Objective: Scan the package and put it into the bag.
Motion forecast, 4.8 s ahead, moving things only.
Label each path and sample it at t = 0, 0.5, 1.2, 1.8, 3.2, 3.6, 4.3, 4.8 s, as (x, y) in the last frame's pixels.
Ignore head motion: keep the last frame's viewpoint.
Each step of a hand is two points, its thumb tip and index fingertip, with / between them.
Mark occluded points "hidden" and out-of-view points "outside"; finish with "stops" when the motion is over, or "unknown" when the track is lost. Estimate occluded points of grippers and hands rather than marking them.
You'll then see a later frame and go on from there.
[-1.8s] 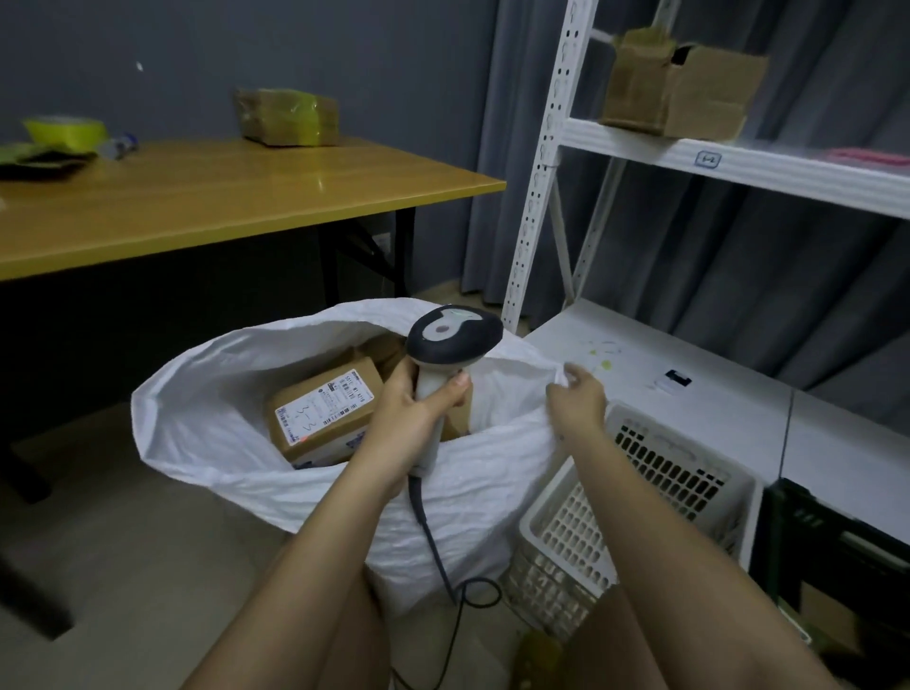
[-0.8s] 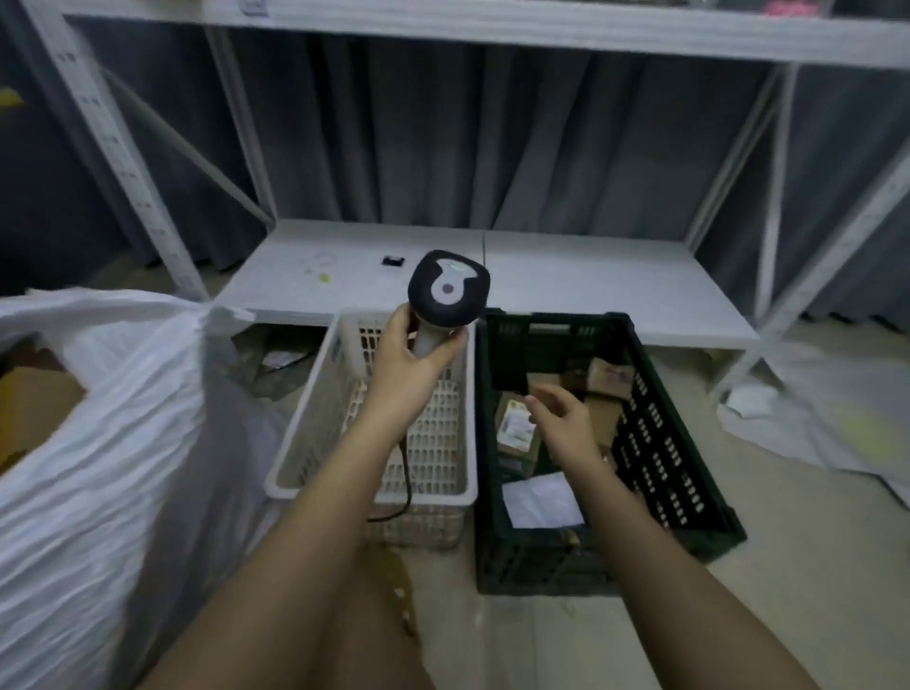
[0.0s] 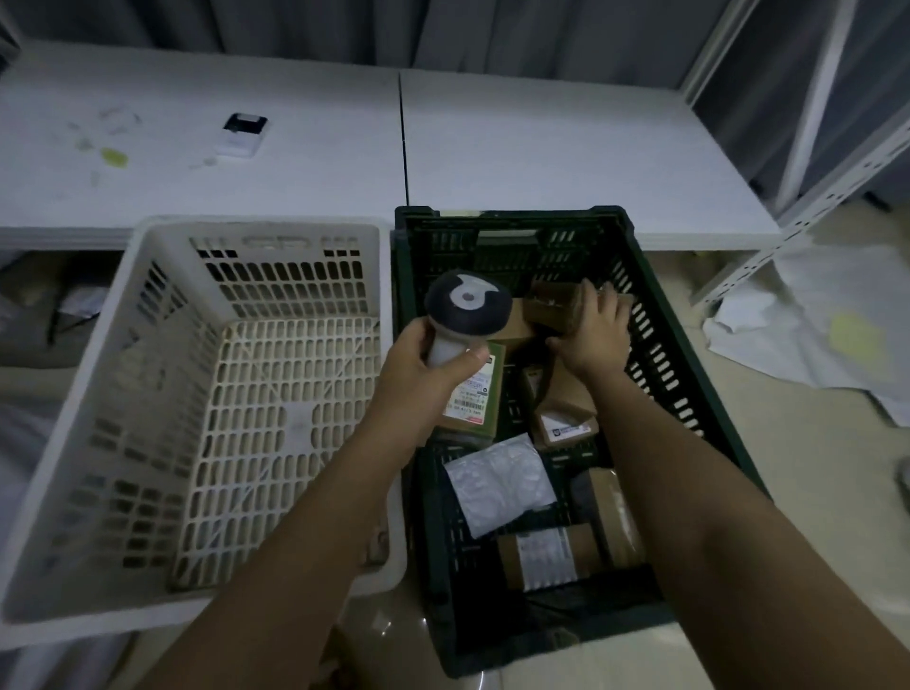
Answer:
handheld barcode scanner: (465, 316) (411, 333) (212, 688) outside (281, 652) outside outside outside
brown taped box labeled 3004: (555, 307) (558, 278) outside outside outside (465, 666) outside outside
left hand: (486, 348)/(467, 316) (435, 360)/(414, 323) outside/(219, 643) outside outside/(290, 616) outside outside outside
right hand: (549, 339)/(588, 281) (562, 323)/(610, 276) outside/(544, 573) (497, 672)/(496, 645) (466, 586)/(478, 499) (500, 569)/(540, 476) (486, 583)/(518, 483) (492, 582)/(520, 486)

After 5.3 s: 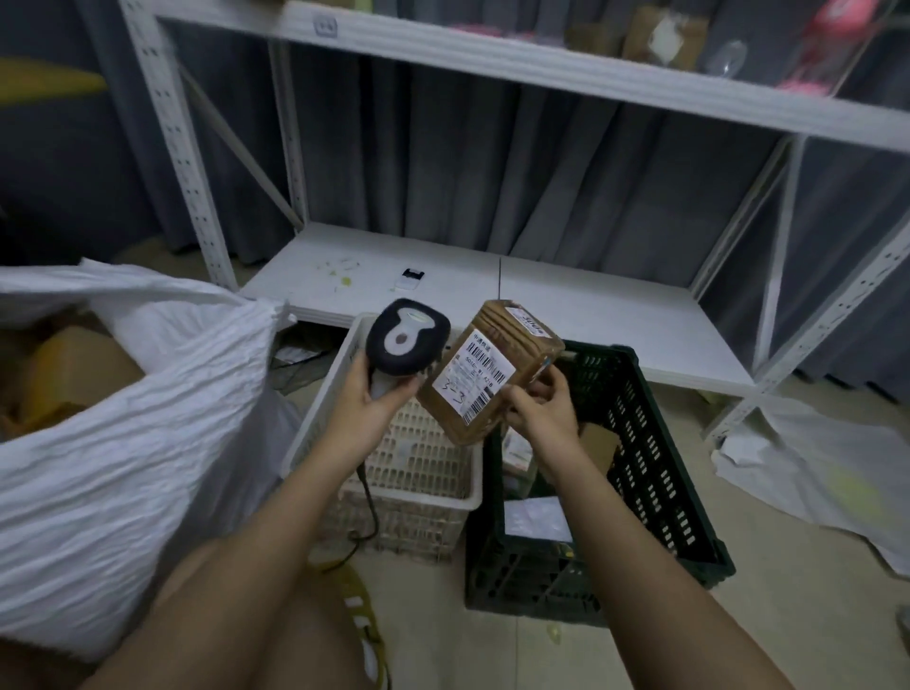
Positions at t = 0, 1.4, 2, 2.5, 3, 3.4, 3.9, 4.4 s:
handheld barcode scanner: (405, 344) outside (430, 223) (519, 399) (508, 424) (509, 408) (480, 408) (454, 433)
brown taped box labeled 3004: (491, 370) outside hidden hidden hidden hidden hidden hidden
small brown box with large white label: (597, 447) (597, 447) (597, 447) (597, 447) (597, 447) (591, 435) (554, 424) (514, 467)
left hand: (422, 378)/(402, 333) outside (455, 258)/(423, 231) (531, 418)/(514, 388) (518, 442)/(508, 421) (514, 427)/(510, 412) (491, 422)/(481, 407) (467, 449)/(450, 434)
right hand: (500, 387)/(539, 359) (51, 315)/(51, 274) (524, 358)/(518, 347) (589, 491)/(583, 494) (579, 468)/(591, 470) (562, 443)/(610, 449) (573, 438)/(577, 435) (511, 516)/(548, 453)

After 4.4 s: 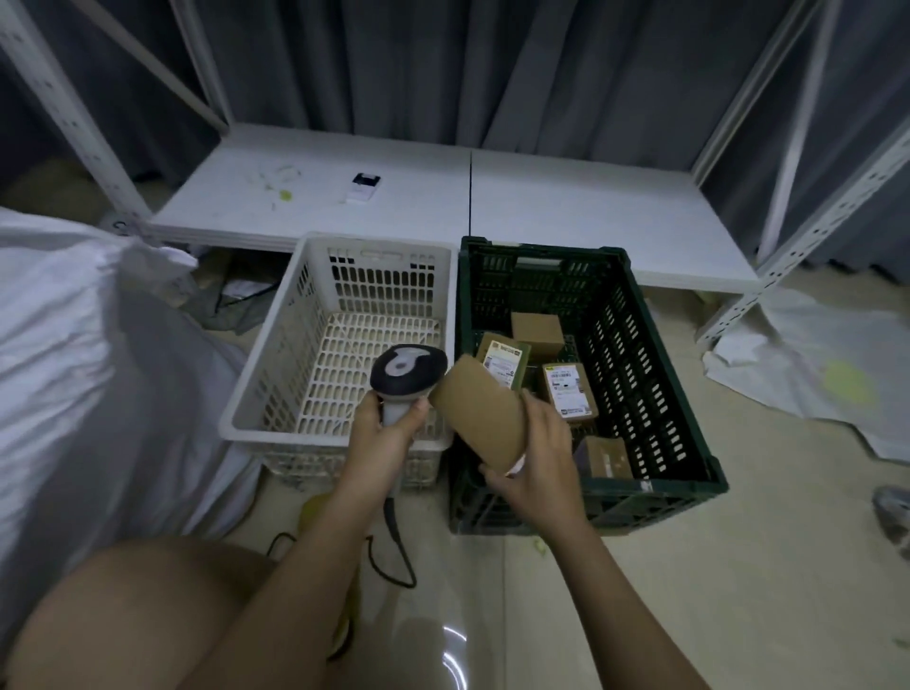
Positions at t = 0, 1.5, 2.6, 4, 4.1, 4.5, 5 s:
handheld barcode scanner: (407, 378) (408, 406) (430, 405) hidden hidden hidden hidden
large white woven bag: (100, 391) (100, 391) (100, 391) (100, 391) (100, 391) (100, 391) outside
small brown box with large white label: (481, 413) (471, 442) (481, 390) hidden outside outside outside
left hand: (422, 397)/(403, 378) (424, 427)/(412, 402) (436, 434)/(420, 386) unknown
right hand: (482, 464)/(522, 390) (479, 407)/(492, 404) (490, 398)/(524, 356) outside outside outside outside

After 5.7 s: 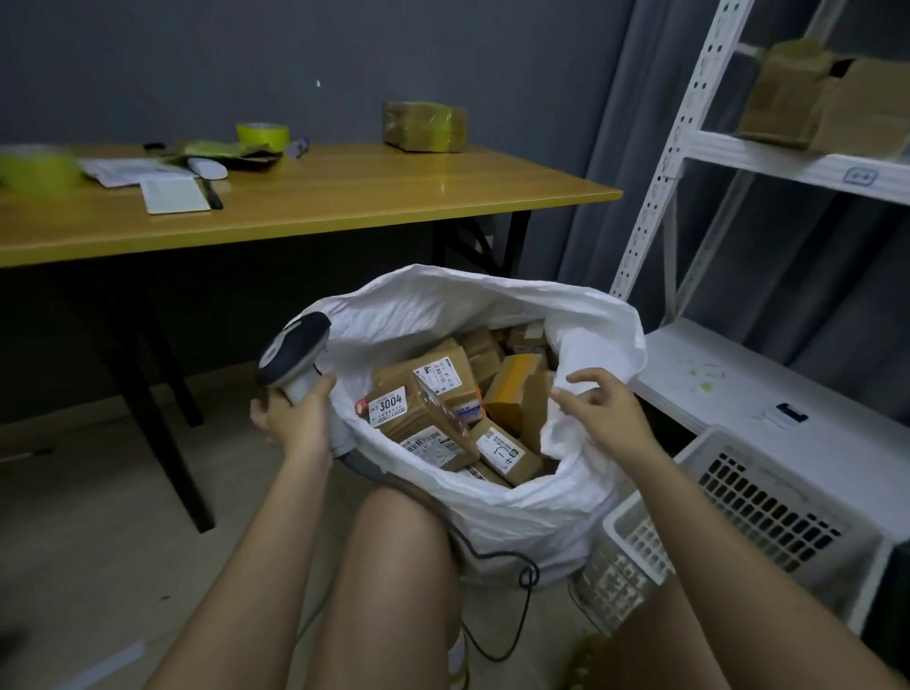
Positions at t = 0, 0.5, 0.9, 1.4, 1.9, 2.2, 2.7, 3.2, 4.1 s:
handheld barcode scanner: (296, 359) (333, 338) (327, 337) (377, 292) (424, 249) (446, 166) (435, 232) (434, 248) (512, 269)
large white woven bag: (476, 420) (469, 422) (475, 415) (509, 391) (535, 366) (559, 316) (567, 363) (553, 374) (556, 390)
left hand: (331, 372)/(285, 378) (365, 365)/(333, 356) (362, 358)/(323, 352) (414, 318)/(384, 307) (459, 262)/(430, 261) (484, 186)/(454, 188) (469, 248)/(433, 241) (466, 269)/(432, 258) (538, 294)/(507, 273)
right hand: (550, 390)/(564, 379) (570, 343)/(632, 346) (594, 346)/(612, 329) (583, 319)/(619, 303) (618, 276)/(610, 282) (726, 167)/(706, 162) (659, 323)/(675, 297) (689, 294)/(752, 261) (644, 380)/(653, 364)

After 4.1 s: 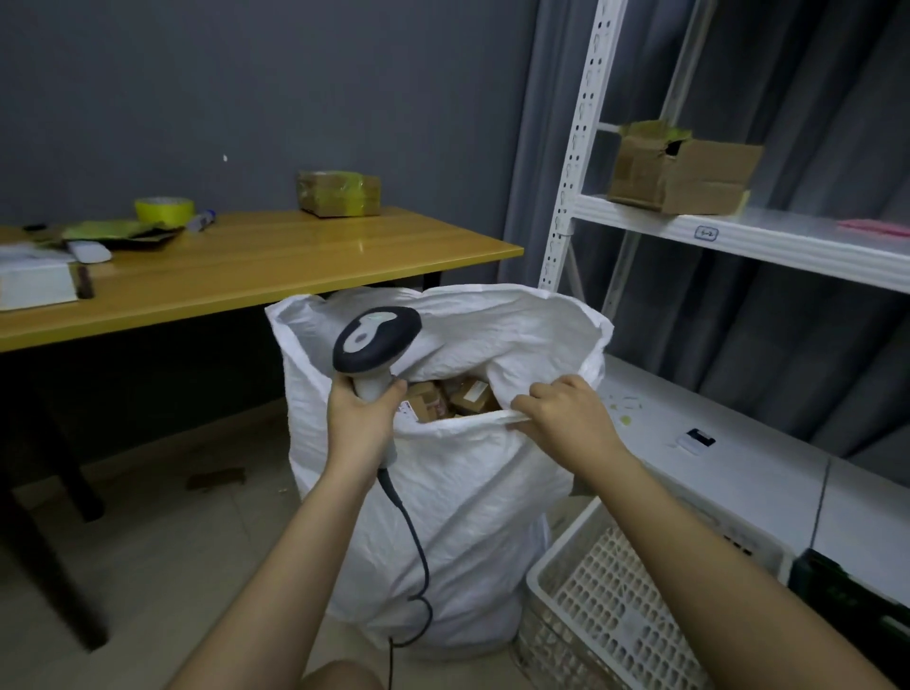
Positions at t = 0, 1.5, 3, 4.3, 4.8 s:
handheld barcode scanner: (375, 350) (564, 449) (785, 628) (825, 675) (804, 688)
large white woven bag: (434, 462) (559, 541) stops
left hand: (401, 373)/(373, 353) (584, 488)/(552, 434) (793, 655)/(782, 636) outside/(808, 652) outside/(791, 679)
right hand: (525, 440)/(528, 425) (628, 492)/(663, 437) outside outside outside

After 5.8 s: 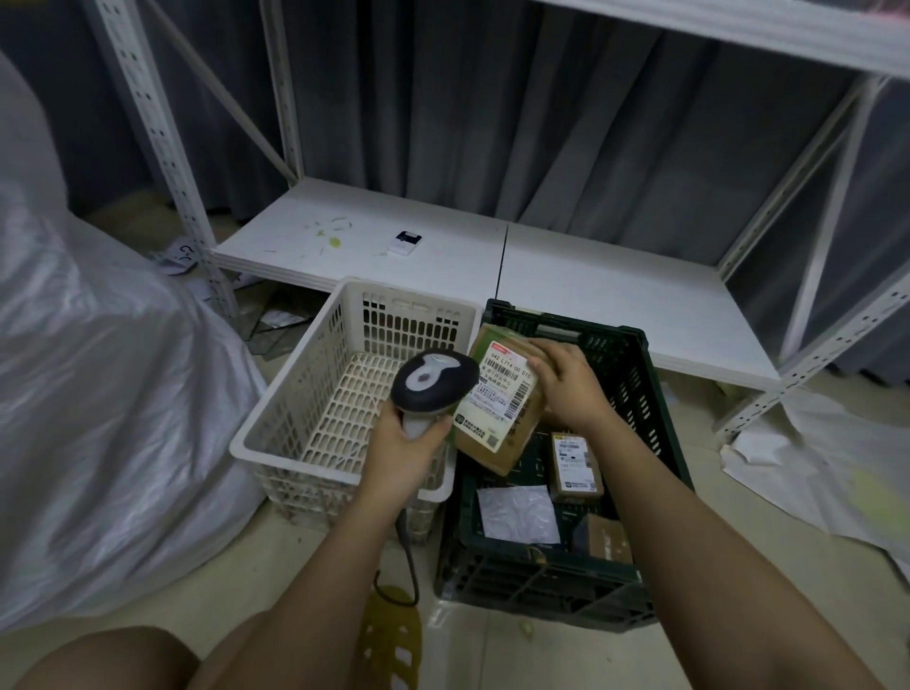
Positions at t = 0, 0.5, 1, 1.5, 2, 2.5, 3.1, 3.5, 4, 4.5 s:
handheld barcode scanner: (431, 390) (441, 397) (431, 388) (147, 253) hidden hidden (454, 319) (505, 400) (508, 407) (488, 397)
cardboard box with green tape: (499, 398) (493, 393) (494, 395) (330, 275) hidden hidden hidden hidden hidden hidden
brown box with blue-marked label: (604, 539) (604, 539) (604, 539) (604, 539) (604, 539) (604, 539) (604, 539) (604, 539) (597, 561) (577, 443)
left hand: (450, 415)/(426, 382) (449, 425)/(429, 389) (441, 418)/(422, 378) (193, 301)/(124, 236) unknown
right hand: (531, 355)/(530, 336) (521, 345)/(522, 326) (514, 367)/(525, 335) (372, 249)/(396, 197) unknown

